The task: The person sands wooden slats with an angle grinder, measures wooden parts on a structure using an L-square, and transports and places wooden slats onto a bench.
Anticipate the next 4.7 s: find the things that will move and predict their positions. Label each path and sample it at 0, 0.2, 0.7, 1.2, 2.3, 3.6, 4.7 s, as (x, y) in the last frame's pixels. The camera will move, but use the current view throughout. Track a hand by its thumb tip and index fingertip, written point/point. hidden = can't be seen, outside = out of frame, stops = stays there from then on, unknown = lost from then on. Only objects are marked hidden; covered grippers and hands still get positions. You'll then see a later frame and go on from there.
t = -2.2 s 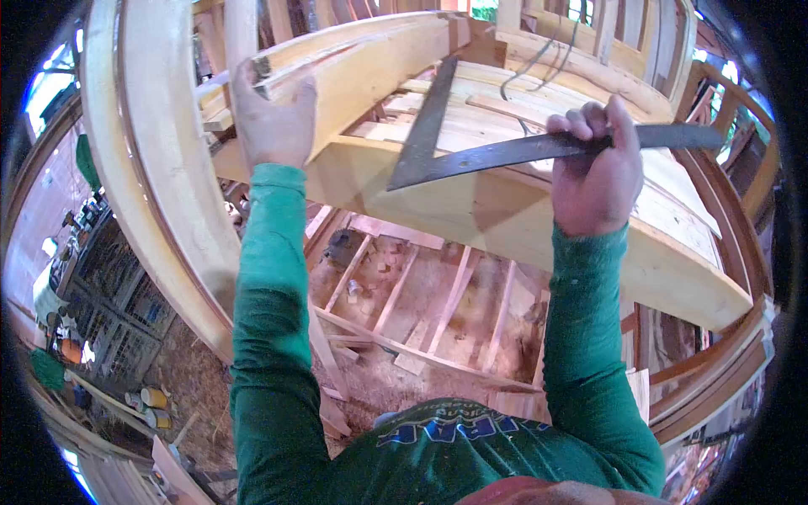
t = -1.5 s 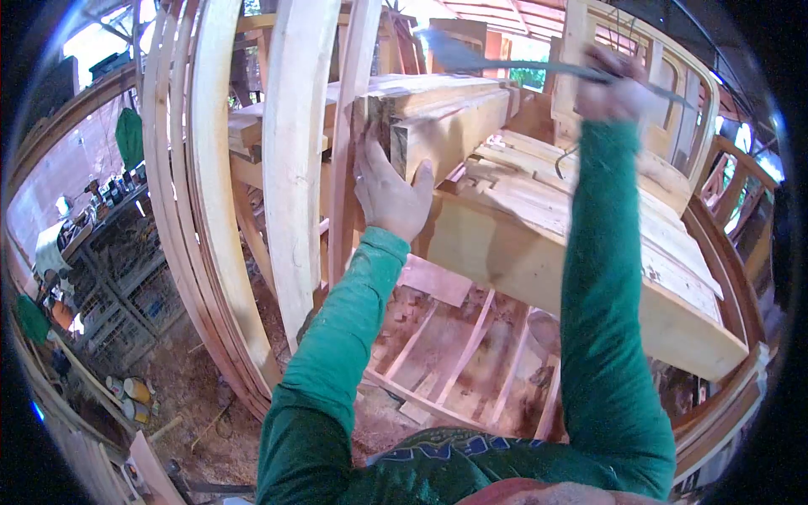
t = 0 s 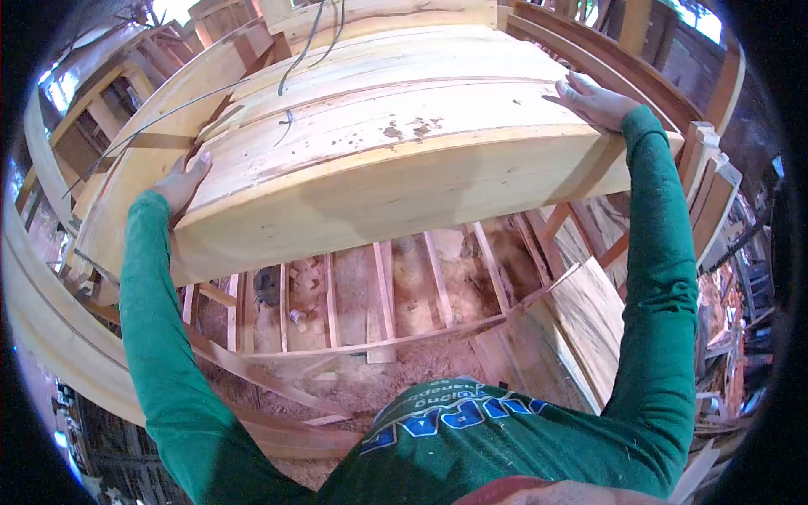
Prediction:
neat stack of wooden slats: (385, 120) (384, 120) (367, 114) (381, 113) (379, 110) (381, 105) (399, 109)
left hand: (211, 157)/(186, 156) (212, 158)/(187, 154) (186, 149)/(171, 151) (179, 158)/(193, 161) (172, 142)/(181, 161) (185, 148)/(192, 160) (192, 211)/(193, 206)
right hand: (555, 93)/(567, 75) (557, 90)/(565, 75) (558, 91)/(571, 74) (558, 83)/(570, 74) (582, 68)/(582, 55) (569, 56)/(556, 62) (658, 105)/(636, 111)

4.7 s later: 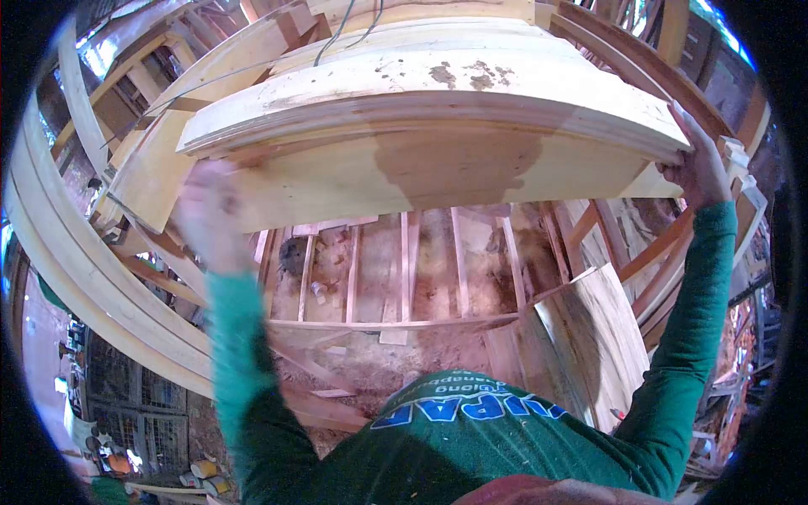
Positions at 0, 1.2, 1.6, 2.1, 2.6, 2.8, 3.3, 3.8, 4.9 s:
neat stack of wooden slats: (436, 95) (314, 339) (259, 374) (245, 354) (248, 337) (245, 335) (282, 384) (261, 502) outside
tied bundle of uneven wooden slats: (393, 87) (393, 87) (393, 87) (393, 86) (416, 76) (452, 71) (484, 172) (367, 257) (219, 399)
left hand: (220, 164)/(222, 161) (417, 365)/(408, 328) (379, 383)/(371, 350) (361, 369)/(355, 336) (365, 366)/(359, 336) (364, 368)/(361, 340) (398, 401)/(391, 377) (372, 493)/(354, 476) outside
right hand: (680, 105)/(660, 112) (471, 90)/(461, 63) (426, 83)/(405, 70) (442, 91)/(407, 46) (475, 73)/(421, 33) (546, 69)/(482, 10) (638, 249)/(627, 173) (509, 362)/(446, 346) (233, 493)/(224, 481)

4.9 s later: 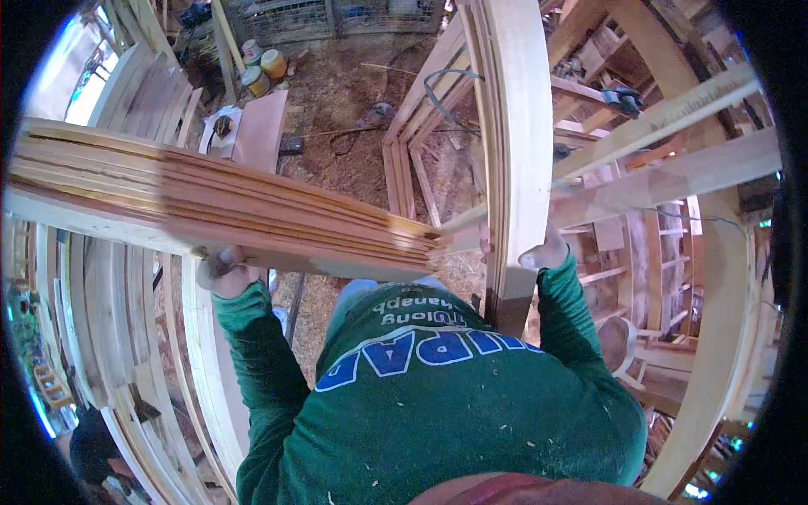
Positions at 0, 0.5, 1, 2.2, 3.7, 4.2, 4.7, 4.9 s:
neat stack of wooden slats: (221, 215) (308, 49) outside outside (110, 69) (64, 125) (44, 187) (39, 218)
tied bundle of uneven wooden slats: (515, 145) (456, 81) (460, 53) outside (170, 27) (106, 89) (74, 123) (68, 134)
left hand: (242, 248)/(217, 210) (309, 93)/(317, 59) outside (286, 1)/(287, 3) (134, 50)/(127, 62) (90, 94)/(82, 112) (56, 163)/(54, 182) (45, 200)/(45, 220)
right hand: (528, 265)/(494, 210) (479, 127)/(440, 109) (457, 51)/(439, 52) outside (187, 4)/(182, 16) (121, 64)/(118, 75) (82, 108)/(80, 116) (75, 123)/(74, 128)

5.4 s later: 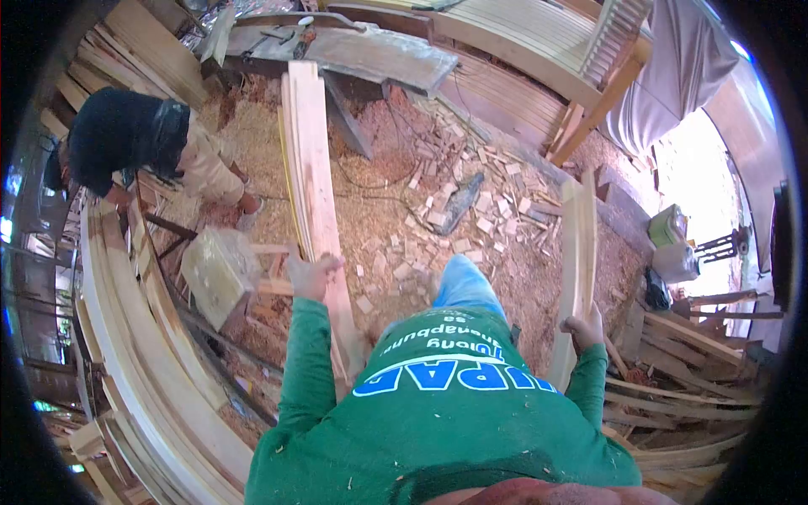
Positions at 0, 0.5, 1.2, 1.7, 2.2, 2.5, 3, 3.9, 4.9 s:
neat stack of wooden slats: (316, 215) (309, 144) (328, 74) (349, 47) (364, 44) (363, 46) (364, 48) (382, 3) outside
tied bundle of uneven wooden slats: (576, 278) (484, 110) (412, 53) (418, 35) outside outside stops
left hand: (335, 261)/(302, 241) (318, 169)/(303, 159) (320, 71)/(315, 72) (341, 44)/(332, 45) (352, 42)/(340, 40) (351, 46)/(341, 39) (351, 48)/(343, 40) outside (364, 65)/(372, 62)
right hand: (569, 321)/(574, 299) (485, 131)/(492, 114) (400, 64)/(419, 57) (400, 46)/(414, 40) outside outside (398, 2)/outside (442, 79)/(453, 70) (426, 76)/(441, 74)

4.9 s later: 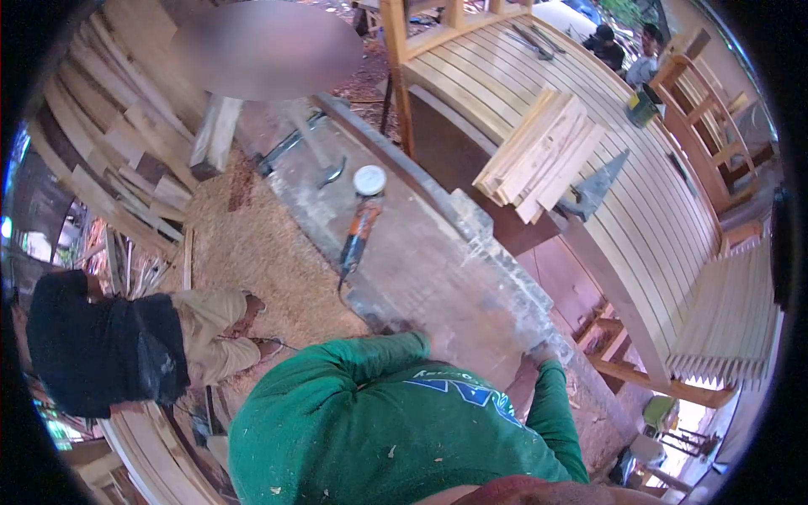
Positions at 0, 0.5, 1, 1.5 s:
left hand: (453, 355)/(465, 329) (420, 378)/(433, 342) (442, 404)/(448, 383) outside
right hand: (523, 350)/(540, 341) (477, 411)/(486, 402) (449, 494)/(457, 492) outside

